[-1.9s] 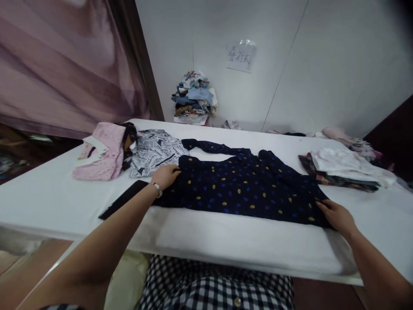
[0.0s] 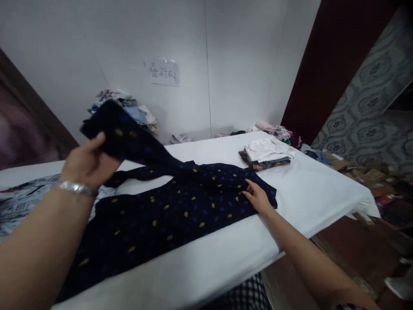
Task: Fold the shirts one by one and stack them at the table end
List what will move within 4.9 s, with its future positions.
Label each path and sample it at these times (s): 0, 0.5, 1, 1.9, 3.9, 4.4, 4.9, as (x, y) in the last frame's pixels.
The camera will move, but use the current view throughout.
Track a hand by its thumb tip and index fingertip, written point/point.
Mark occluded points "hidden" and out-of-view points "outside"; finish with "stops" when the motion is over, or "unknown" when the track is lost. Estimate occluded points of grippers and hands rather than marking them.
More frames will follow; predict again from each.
navy shirt with blue and yellow dots: (181, 207) (173, 216) (175, 215) (178, 215) (175, 214) (168, 224) (170, 225)
left hand: (107, 134)/(119, 126) (78, 220)/(72, 224) (69, 249)/(69, 257) (108, 262)/(114, 243) (115, 195)/(117, 199) (89, 221)/(107, 204) (86, 259)/(105, 240)
right hand: (245, 191)/(244, 181) (248, 188)/(246, 187) (258, 211)/(255, 210) (245, 201)/(244, 195) (215, 134)/(213, 135) (253, 154)/(254, 155) (262, 205)/(265, 185)

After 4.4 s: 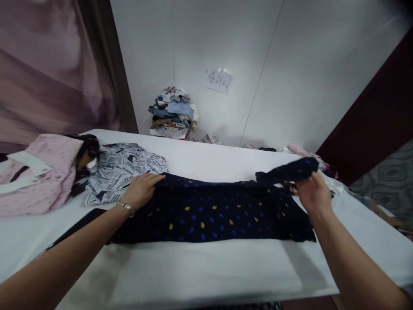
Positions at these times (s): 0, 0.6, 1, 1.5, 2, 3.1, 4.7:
left hand: (153, 185)/(164, 176) (146, 214)/(157, 205) (170, 188)/(170, 184) (172, 182)/(171, 185) (177, 193)/(177, 191) unknown
right hand: (307, 174)/(308, 175) (303, 228)/(307, 209) (260, 184)/(263, 185) (272, 182)/(272, 182) (308, 173)/(304, 174) (270, 202)/(266, 199) (283, 183)/(281, 184)

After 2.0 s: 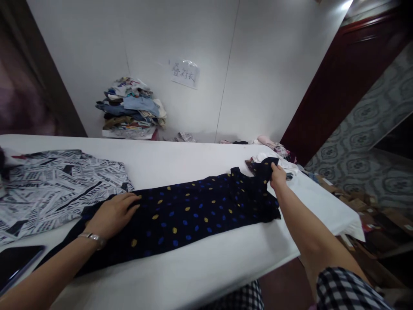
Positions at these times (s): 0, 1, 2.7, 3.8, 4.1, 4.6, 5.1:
navy shirt with blue and yellow dots: (184, 214) (179, 222) (181, 216) (180, 216) (182, 214) (188, 213) (187, 213)
right hand: (271, 162)/(269, 162) (242, 193)/(238, 191) (253, 174)/(252, 174) (251, 175)/(246, 169) (244, 176)/(239, 168) (249, 172)/(248, 171) (256, 175)/(251, 170)

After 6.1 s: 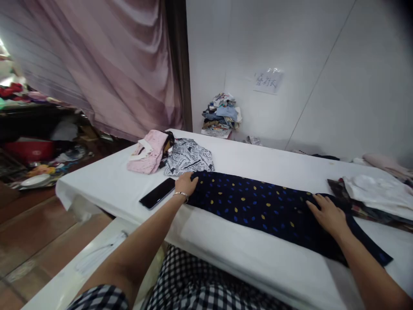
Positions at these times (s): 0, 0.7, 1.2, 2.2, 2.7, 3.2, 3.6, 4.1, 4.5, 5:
navy shirt with blue and yellow dots: (258, 207) (272, 208) (288, 212) (260, 208) (252, 203) (258, 208) (236, 200) stops
left hand: (199, 178)/(196, 175) (212, 176)/(208, 174) (249, 180)/(243, 178) (216, 187)/(214, 181) (217, 187)/(215, 182) (216, 186)/(215, 180) (202, 178)/(199, 174) (198, 179)/(196, 176) unknown
right hand: (307, 203)/(309, 197) (298, 210)/(295, 204) (308, 210)/(301, 206) (267, 184)/(263, 184) (246, 172)/(248, 174) (233, 190)/(235, 182) (262, 198)/(261, 189) (310, 206)/(311, 207) (293, 188)/(297, 178) (278, 198)/(281, 190)

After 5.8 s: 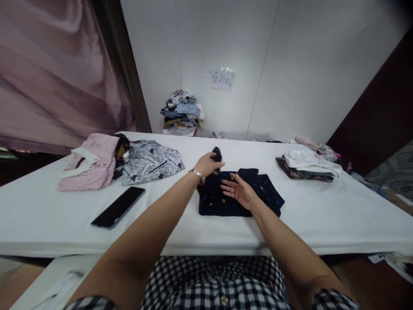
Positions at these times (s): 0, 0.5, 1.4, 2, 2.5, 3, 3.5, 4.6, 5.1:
navy shirt with blue and yellow dots: (237, 195) (236, 192) (232, 193) (230, 193) (223, 198) (224, 197) (219, 193) (220, 188) (220, 188)
left hand: (222, 164)/(215, 156) (212, 183)/(206, 177) (210, 182)/(203, 174) (206, 186)/(198, 178) (197, 192)/(188, 183) (219, 175)/(215, 166) (223, 169)/(223, 162) (198, 173)/(191, 172) (203, 177)/(202, 180)
right hand: (236, 175)/(228, 174) (238, 189)/(237, 176) (230, 196)/(230, 184) (232, 197)/(232, 184) (249, 214)/(246, 212) (244, 208)/(241, 211) (231, 199)/(235, 202) (248, 179)/(256, 178) (239, 184)/(238, 173)

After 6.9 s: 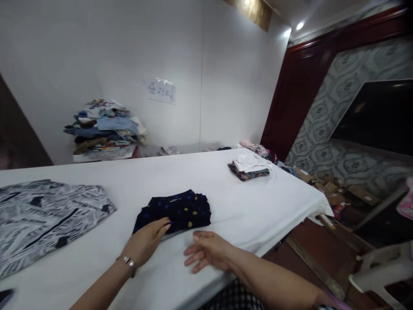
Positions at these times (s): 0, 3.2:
navy shirt with blue and yellow dots: (177, 213) (228, 168)
left hand: (167, 225)/(170, 220) (62, 211)/(62, 211)
right hand: (193, 237)/(190, 241) (197, 227)/(196, 225)

